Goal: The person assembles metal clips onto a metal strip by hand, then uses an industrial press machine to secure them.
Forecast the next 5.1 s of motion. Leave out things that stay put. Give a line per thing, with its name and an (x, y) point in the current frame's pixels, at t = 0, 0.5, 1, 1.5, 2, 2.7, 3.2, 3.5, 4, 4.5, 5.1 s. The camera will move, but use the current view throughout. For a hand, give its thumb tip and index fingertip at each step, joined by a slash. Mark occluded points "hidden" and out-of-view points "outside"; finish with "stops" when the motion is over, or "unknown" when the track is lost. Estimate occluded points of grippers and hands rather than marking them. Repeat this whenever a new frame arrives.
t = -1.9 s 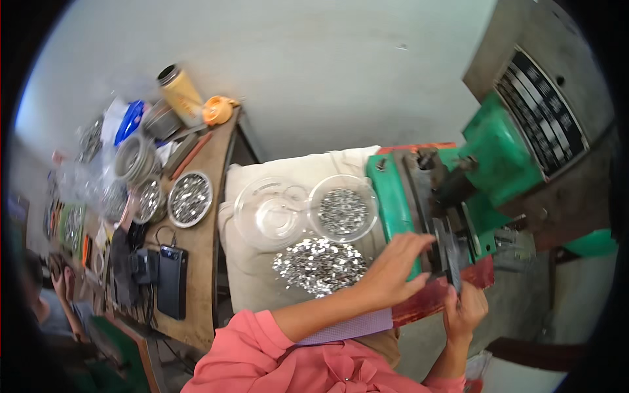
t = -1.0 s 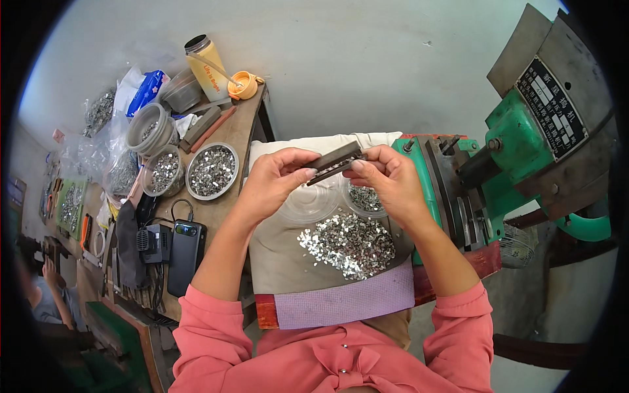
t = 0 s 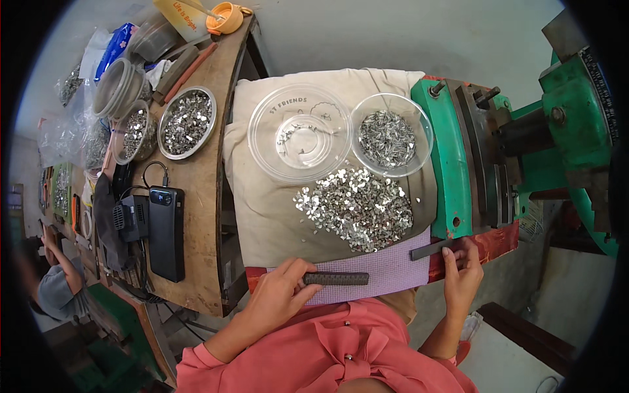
slotted dark metal strip: (336, 279) (337, 280) (337, 280) (324, 280) (333, 280) (329, 280) (337, 282) (335, 283) (337, 282) (327, 282) (329, 281)
left hand: (318, 287)/(310, 277) (296, 259)/(292, 252) (299, 247)/(296, 240) (304, 245)/(303, 239) (314, 288)/(312, 283) (318, 289)/(312, 278) (322, 293)/(316, 276) (322, 292)/(315, 276) (326, 290)/(323, 283) (306, 257)/(303, 249) (314, 272)/(309, 265)
right hand: (446, 251)/(459, 239) (362, 247)/(363, 238) (323, 241)/(326, 235) (333, 283)/(331, 275) (318, 232)/(315, 220) (339, 287)/(336, 277) (338, 237)/(335, 231) (339, 248)/(334, 242) (348, 280)/(346, 271) (343, 284)/(344, 277) (344, 283)/(343, 275)

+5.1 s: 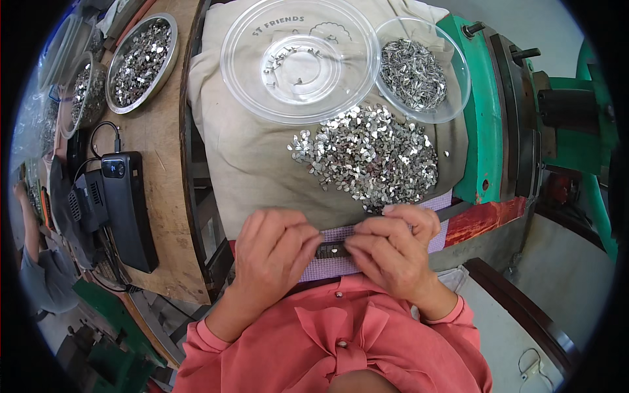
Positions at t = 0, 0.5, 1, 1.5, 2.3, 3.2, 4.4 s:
slotted dark metal strip: (335, 251) (344, 250) (341, 250) (346, 249) (348, 249) (344, 249) (339, 249)
left hand: (315, 239)/(310, 233) (325, 260)/(321, 252) (325, 260)/(322, 253) (328, 260)/(325, 255) (330, 259)/(328, 253) (293, 215)/(290, 208) (321, 252)/(319, 246)
right hand: (352, 251)/(353, 243) (346, 213)/(353, 206) (358, 249)/(361, 244) (358, 238)/(356, 228) (365, 235)/(369, 230) (343, 200)/(344, 193) (354, 256)/(359, 247)

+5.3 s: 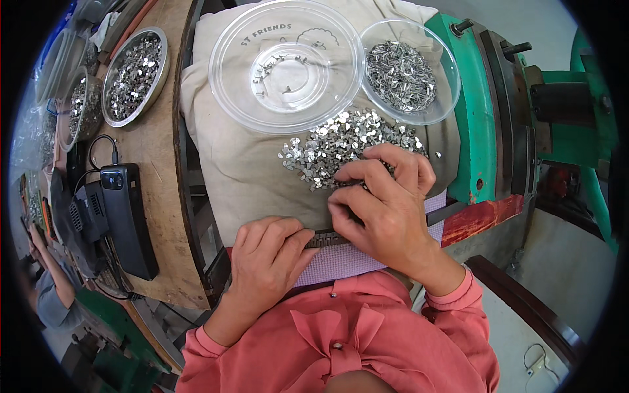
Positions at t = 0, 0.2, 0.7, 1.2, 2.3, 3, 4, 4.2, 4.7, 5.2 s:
slotted dark metal strip: (327, 240) (333, 239) (332, 239) (330, 239) (334, 239) (324, 240) (335, 238) (346, 236) (350, 237) (328, 240)
left hand: (311, 252)/(306, 237) (316, 252)/(311, 237) (312, 248)/(309, 242) (306, 200)/(302, 191) (320, 250)/(318, 241) (301, 207)/(301, 195) (310, 231)/(314, 221) (334, 249)/(336, 237) (330, 242)/(330, 233) (286, 205)/(288, 193)
right hand: (341, 208)/(340, 202) (343, 218)/(341, 208) (347, 220)/(352, 216) (356, 227)/(357, 218) (357, 246)/(359, 241) (353, 243)/(352, 235) (349, 208)/(351, 202) (367, 236)/(372, 230) (361, 217)/(364, 211) (353, 219)/(354, 211)

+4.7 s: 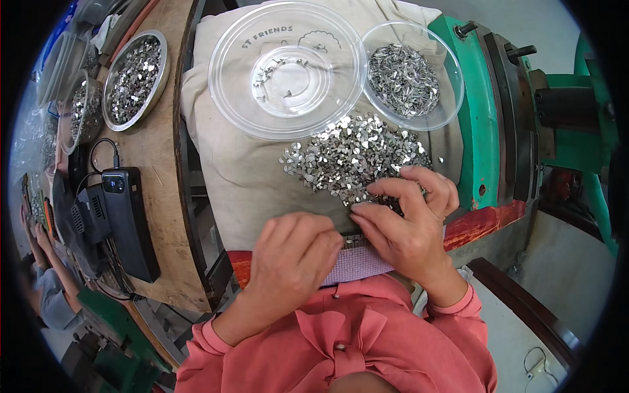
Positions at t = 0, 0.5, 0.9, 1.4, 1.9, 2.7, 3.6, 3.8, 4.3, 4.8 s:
slotted dark metal strip: (351, 241) (328, 244) (328, 244) (336, 242) (353, 239) (346, 244) (355, 239) (355, 240) (350, 244) (327, 247)
left hand: (331, 246)/(331, 238) (287, 209)/(289, 197) (289, 216)/(291, 205) (304, 217)/(304, 211) (338, 250)/(337, 243) (335, 258)/(333, 239) (346, 254)/(345, 244) (347, 252)/(348, 243) (342, 260)/(339, 238) (289, 266)/(283, 246)
right hand: (362, 222)/(365, 216) (354, 223)/(355, 215) (353, 221)/(358, 215) (371, 247)/(375, 243) (373, 248)/(375, 242) (352, 213)/(352, 205) (366, 247)/(371, 242) stops

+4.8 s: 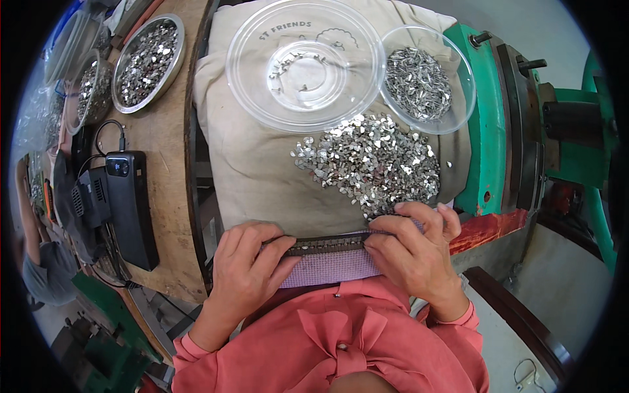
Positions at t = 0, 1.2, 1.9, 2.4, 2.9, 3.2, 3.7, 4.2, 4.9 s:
slotted dark metal strip: (331, 245) (335, 234) (345, 233) (340, 235) (315, 236) (329, 233) (327, 234) (333, 233) (333, 233)
left hand: (292, 262)/(287, 242) (300, 249)/(301, 230) (326, 244)/(328, 234) (320, 251)/(313, 229) (298, 251)/(287, 233) (293, 242)/(290, 237) (285, 243)/(278, 226) (286, 231)/(280, 212) (297, 228)/(296, 208)
right hand: (374, 249)/(374, 245) (369, 244)/(374, 231) (374, 240)/(378, 236) (374, 248)/(371, 238) (348, 254)/(333, 241) (406, 194)/(402, 181) (442, 114)/(442, 107) (417, 88)/(418, 82) (393, 75)/(394, 69)

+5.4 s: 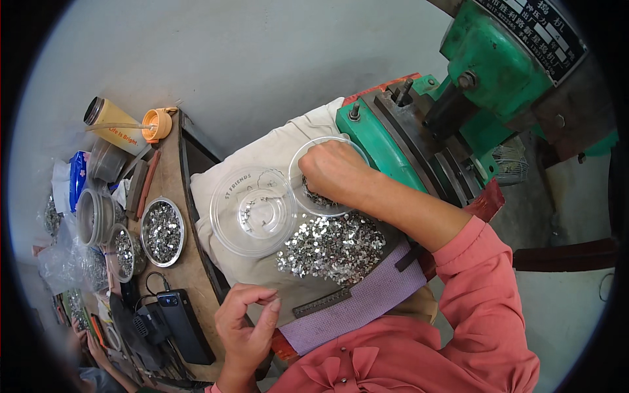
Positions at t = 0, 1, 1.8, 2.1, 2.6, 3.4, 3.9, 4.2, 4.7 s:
small silver metal clip: hidden (318, 153) (319, 150) (322, 150) (315, 156) (325, 166) (331, 165) hidden hidden
left hand: (276, 302)/(269, 293) (322, 157)/(318, 149) (322, 156)/(320, 152) (322, 156)/(322, 151) (313, 162)/(313, 159) (323, 171)/(324, 166) (325, 173)/(326, 169) (317, 210)/(314, 197) (288, 311)/(286, 302)
right hand: (315, 174)/(318, 170) (319, 147)/(319, 150) (323, 150)/(318, 156) (324, 145)/(320, 154) (317, 155)/(313, 160) (325, 164)/(327, 167) (329, 161)/(333, 169) (335, 181)/(336, 182) (318, 285)/(315, 283)

